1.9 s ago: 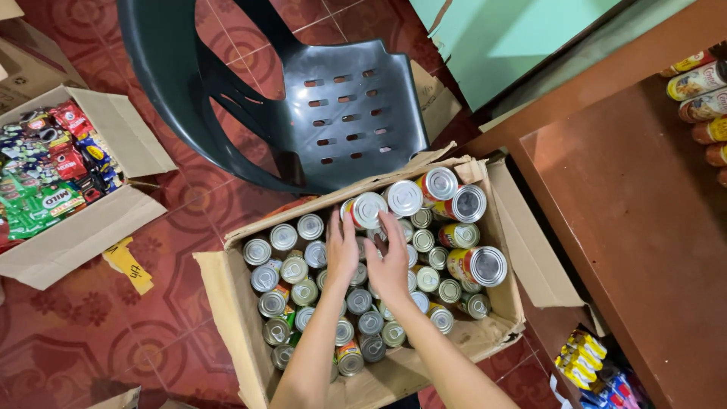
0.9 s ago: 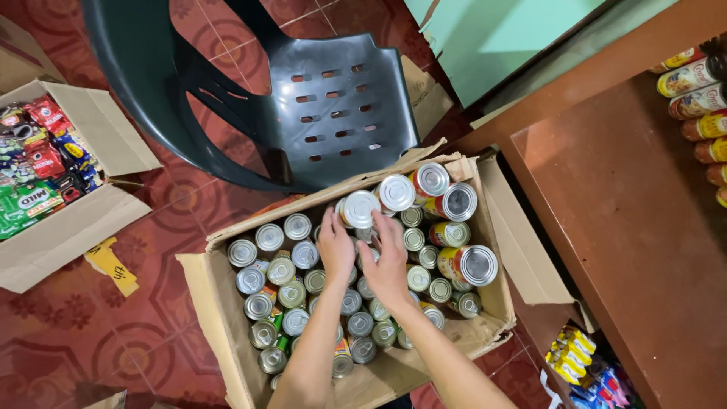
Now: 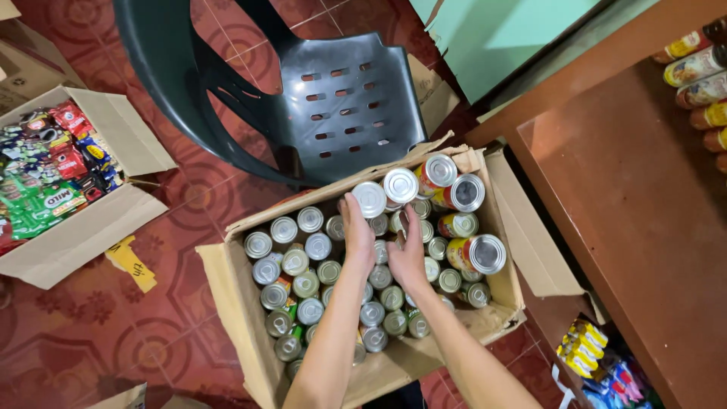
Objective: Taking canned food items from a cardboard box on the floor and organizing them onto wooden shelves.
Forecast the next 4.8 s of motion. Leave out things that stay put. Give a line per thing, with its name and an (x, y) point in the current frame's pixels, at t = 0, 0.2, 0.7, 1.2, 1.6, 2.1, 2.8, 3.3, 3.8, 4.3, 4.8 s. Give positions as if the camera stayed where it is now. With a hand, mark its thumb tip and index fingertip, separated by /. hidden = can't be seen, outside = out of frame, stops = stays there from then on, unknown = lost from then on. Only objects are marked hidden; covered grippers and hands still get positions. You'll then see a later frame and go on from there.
left hand: (347, 198)/(344, 200) (345, 214)/(344, 210) (425, 308)/(428, 286) outside outside unknown
right hand: (390, 247)/(408, 207) (386, 253)/(409, 213) (462, 359)/(501, 324) outside outside unknown

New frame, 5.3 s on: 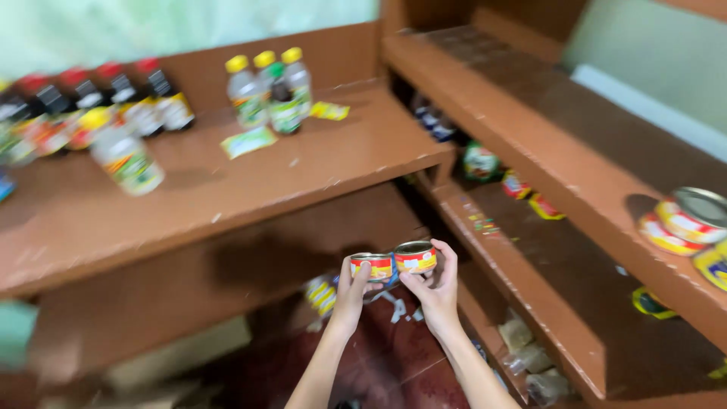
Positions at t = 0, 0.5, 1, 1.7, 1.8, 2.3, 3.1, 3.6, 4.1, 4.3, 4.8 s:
short red and yellow can: (370, 267) (265, 406) outside outside outside outside outside hidden hidden hidden hidden
short red and yellow can: (415, 257) (309, 375) outside outside outside outside outside outside outside stops
left hand: (365, 264)/(370, 258) outside/(262, 402) outside outside outside outside outside outside outside outside outside
right hand: (404, 276)/(433, 242) (304, 398)/(318, 348) outside outside outside outside outside outside outside outside outside

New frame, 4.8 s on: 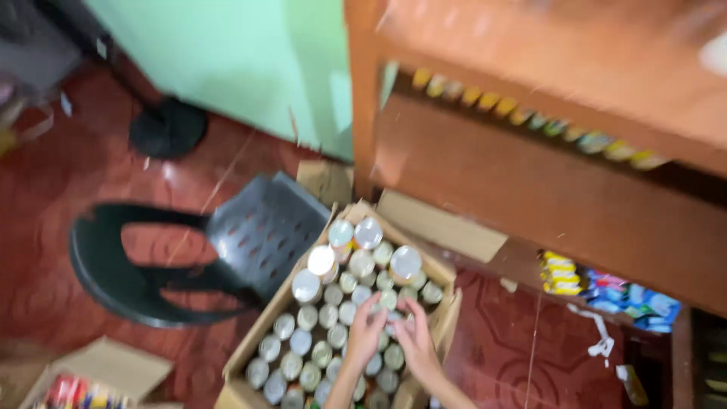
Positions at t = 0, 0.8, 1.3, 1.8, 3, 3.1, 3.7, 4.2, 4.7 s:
left hand: (385, 315)/(380, 299) outside unknown
right hand: (400, 324)/(407, 299) outside unknown

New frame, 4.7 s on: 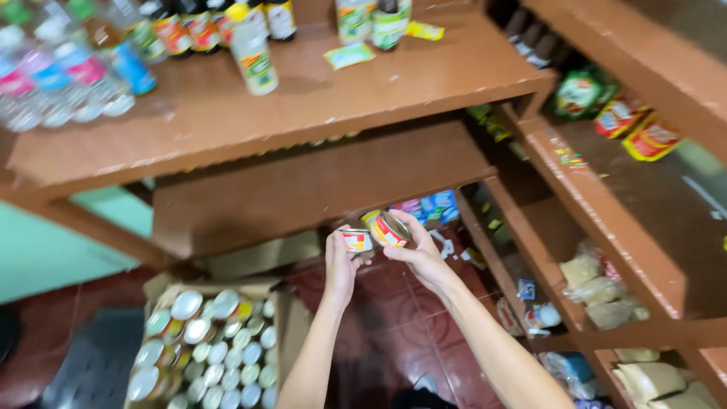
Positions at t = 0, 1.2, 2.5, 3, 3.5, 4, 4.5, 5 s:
short red and yellow can: (356, 241) (203, 385) (169, 354) hidden hidden hidden hidden hidden
short red and yellow can: (390, 229) (211, 345) (184, 357) (182, 354) (182, 354) (182, 354) (182, 354) hidden
left hand: (336, 234)/(349, 227) (217, 384)/(191, 382) (193, 370)/(189, 370) (196, 365)/(190, 368) (199, 367)/(193, 371) (189, 388)/(194, 378) (173, 313)/(190, 300) (392, 218)/(398, 232)
right hand: (387, 251)/(391, 213) (206, 369)/(207, 333) (186, 367)/(180, 341) (198, 362)/(188, 342) (214, 369)/(202, 349) (206, 386)/(201, 363) (216, 324)/(218, 297) (445, 236)/(450, 209)

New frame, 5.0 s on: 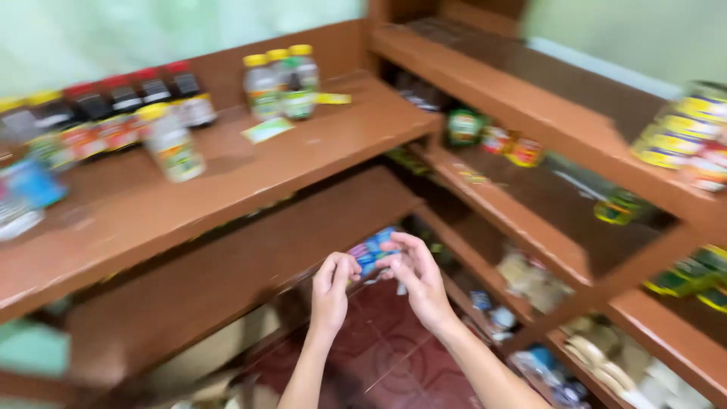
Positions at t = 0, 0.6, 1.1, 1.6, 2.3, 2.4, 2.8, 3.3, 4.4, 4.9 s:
short yellow and blue can: (704, 102) (704, 102) (708, 99) (656, 89) (591, 127) (582, 130) (524, 167) (418, 215) outside outside
short yellow and blue can: (685, 126) (685, 126) (685, 126) (694, 115) (664, 120) (637, 136) (562, 170) (461, 200) outside outside
left hand: (346, 264)/(355, 275) (627, 182)/(633, 187) (726, 112)/(687, 79) (670, 94)/(651, 74) (595, 122)/(593, 119) (582, 123)/(585, 120) (513, 160)/(534, 160) (415, 213)/(415, 205) outside outside
right hand: (396, 266)/(394, 242) (645, 181)/(656, 164) (678, 169)/(701, 157) (681, 126)/(725, 103) (663, 128)/(673, 129) (645, 142)/(655, 146) (569, 178)/(579, 170) (471, 204)/(473, 178) outside outside

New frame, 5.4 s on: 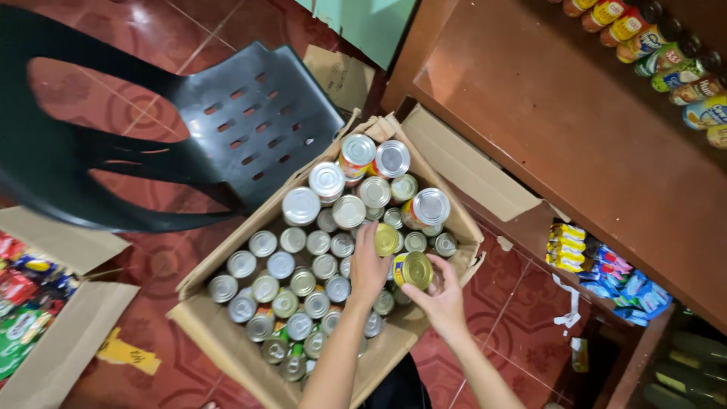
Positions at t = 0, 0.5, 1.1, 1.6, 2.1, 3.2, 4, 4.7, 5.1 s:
short yellow and blue can: (384, 240) (391, 216) hidden hidden hidden hidden hidden hidden hidden
short yellow and blue can: (412, 270) (411, 248) (396, 214) stops
left hand: (388, 253)/(375, 221) (389, 253)/(376, 216) (387, 255)/(379, 219) (407, 277)/(401, 247) (532, 346)/(539, 308) unknown
right hand: (406, 287)/(426, 256) (401, 261)/(425, 240) (392, 240)/(407, 220) (420, 289)/(439, 259) (569, 396)/(602, 361) unknown

